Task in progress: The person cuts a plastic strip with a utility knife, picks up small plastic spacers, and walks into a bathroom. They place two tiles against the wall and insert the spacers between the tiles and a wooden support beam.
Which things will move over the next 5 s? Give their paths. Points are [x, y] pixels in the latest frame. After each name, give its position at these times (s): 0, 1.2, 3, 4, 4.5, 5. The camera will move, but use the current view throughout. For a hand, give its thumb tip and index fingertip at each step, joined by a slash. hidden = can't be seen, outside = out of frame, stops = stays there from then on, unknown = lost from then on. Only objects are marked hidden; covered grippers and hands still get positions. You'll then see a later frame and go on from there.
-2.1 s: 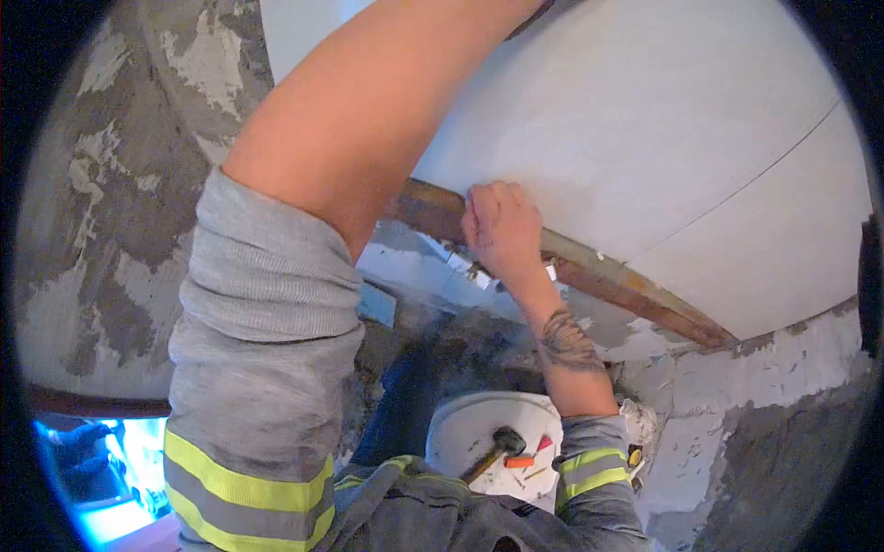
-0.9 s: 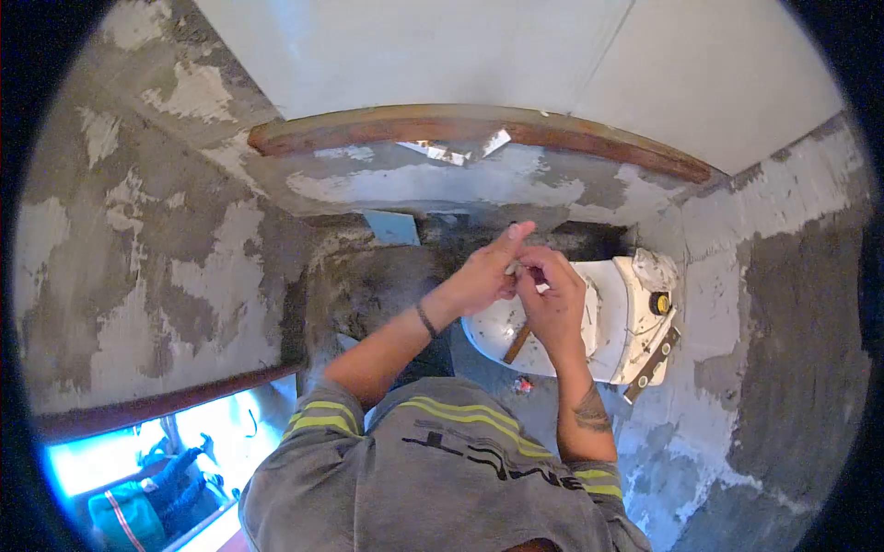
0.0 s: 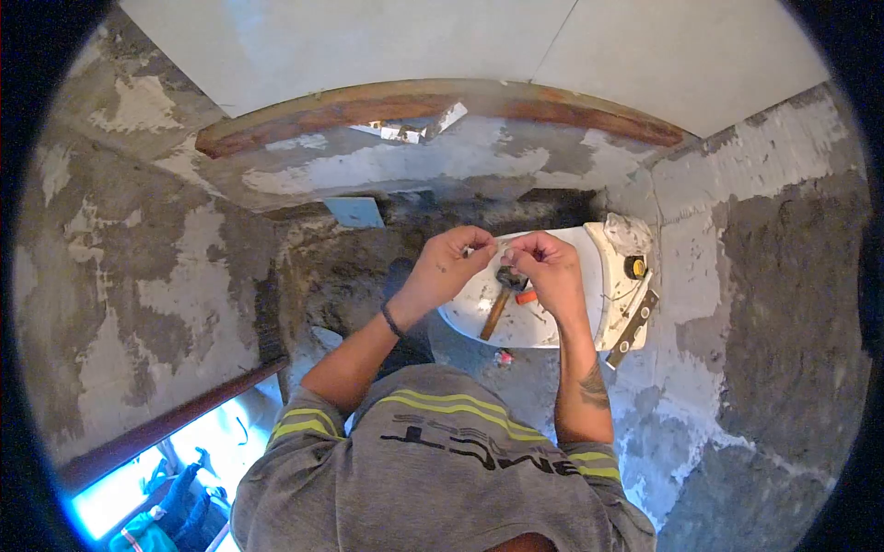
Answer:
small white plastic spacer: [503, 248] [461, 265] hidden hidden hidden hidden
left hand: [492, 248]/[490, 245] [462, 264]/[456, 256] unknown
right hand: [516, 249]/[514, 246] [479, 269]/[476, 260] unknown

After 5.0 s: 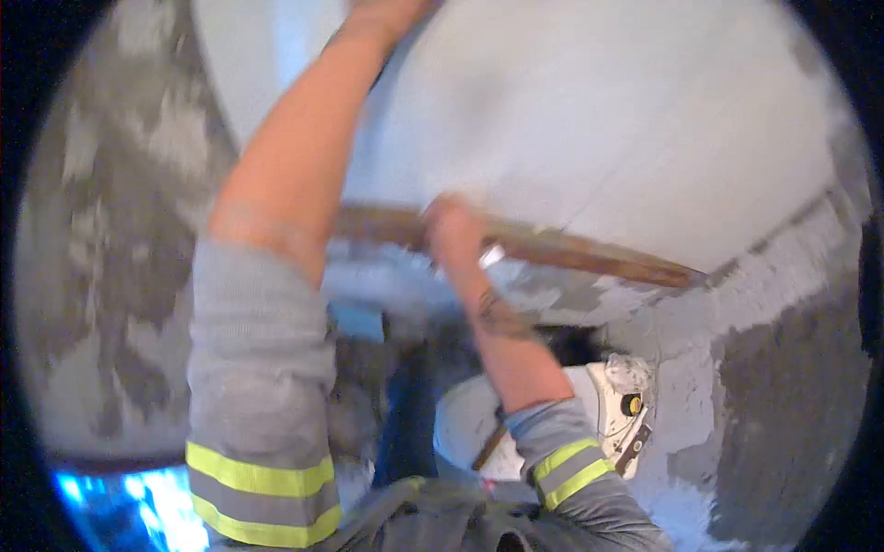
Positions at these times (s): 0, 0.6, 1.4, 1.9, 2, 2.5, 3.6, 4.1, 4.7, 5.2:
left hand: outside outside outside [480, 126]/[498, 82] [460, 79]/[459, 26] outside [538, 510]/[558, 487] outside outside outside
right hand: [442, 218]/[439, 214] outside outside [633, 256]/[656, 224] [610, 252]/[638, 209] outside [533, 522]/[534, 514] outside outside [553, 503]/[552, 502]

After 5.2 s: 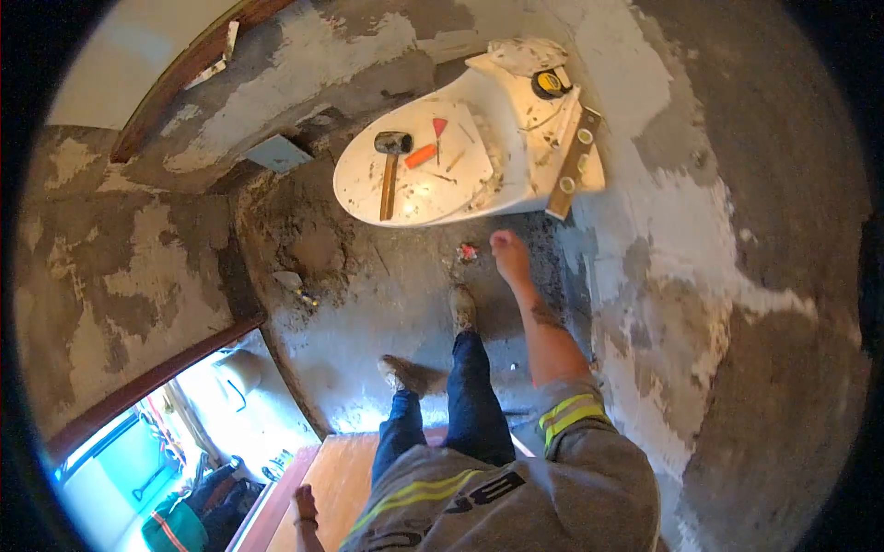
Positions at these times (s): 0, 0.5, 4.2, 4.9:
left hand: [308, 484]/[310, 485] [358, 539]/[355, 539] unknown
right hand: [493, 236]/[495, 235] [473, 143]/[477, 144] unknown

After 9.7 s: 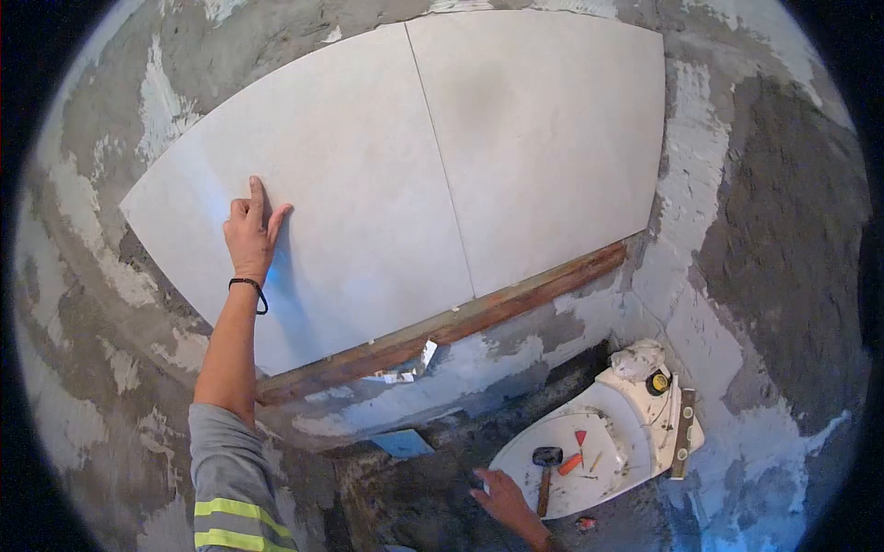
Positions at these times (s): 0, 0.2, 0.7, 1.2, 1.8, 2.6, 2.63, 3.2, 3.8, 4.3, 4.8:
small white plastic spacer pieces: hidden hidden hidden hidden [530, 476] [544, 478] [545, 478] [531, 481] [516, 484] [390, 485] [374, 518]
left hand: [284, 204]/[258, 169] [286, 203]/[256, 170] [276, 210]/[255, 176] [440, 409]/[451, 413] [528, 479]/[533, 480] [538, 477]/[542, 480] [539, 478]/[543, 481] [544, 487]/[547, 489] [512, 482]/[517, 484] [391, 494]/[398, 495] [367, 516]/[376, 513]
right hand: [472, 484]/[478, 465] [479, 319]/[485, 277] [412, 21]/[400, 5] [454, 437]/[450, 426] [535, 477]/[539, 474] [554, 473]/[553, 470] [555, 474]/[554, 472] [557, 484]/[556, 483] [518, 477]/[517, 475] [383, 449]/[379, 441] [380, 511]/[372, 510]

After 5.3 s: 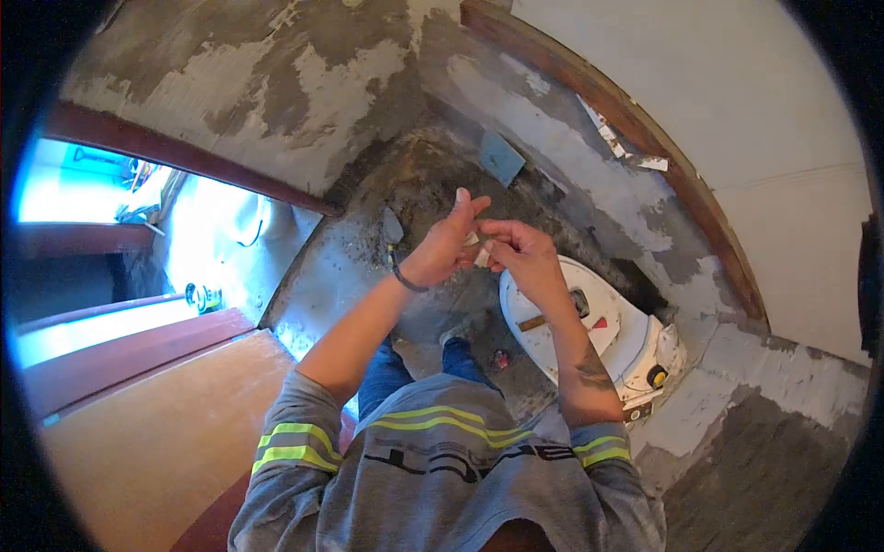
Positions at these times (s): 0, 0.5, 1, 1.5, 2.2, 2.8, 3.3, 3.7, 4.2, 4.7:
small white plastic spacer pieces: [479, 253] [544, 299] hidden hidden hidden hidden hidden hidden hidden hidden
thin cream plastic strip: [579, 348] [579, 348] [579, 348] [579, 348] [583, 346] [587, 344] [585, 340] [597, 339] [605, 333] [616, 323]
left hand: [459, 189]/[490, 201] [555, 295]/[555, 286] [596, 330]/[590, 326] [598, 343]/[602, 338] [589, 341]/[590, 338] [594, 344]/[593, 340] [594, 336]/[593, 332] [599, 337]/[599, 333] [614, 327]/[613, 327] [623, 321]/[622, 318]
right hand: [493, 239]/[488, 229] [557, 293]/[552, 292] [589, 353]/[587, 353] [591, 361]/[590, 360] [582, 351]/[582, 347] [596, 348]/[594, 346] [590, 348]/[591, 345] [609, 346]/[609, 343] [614, 342]/[615, 340] [624, 328]/[623, 325]

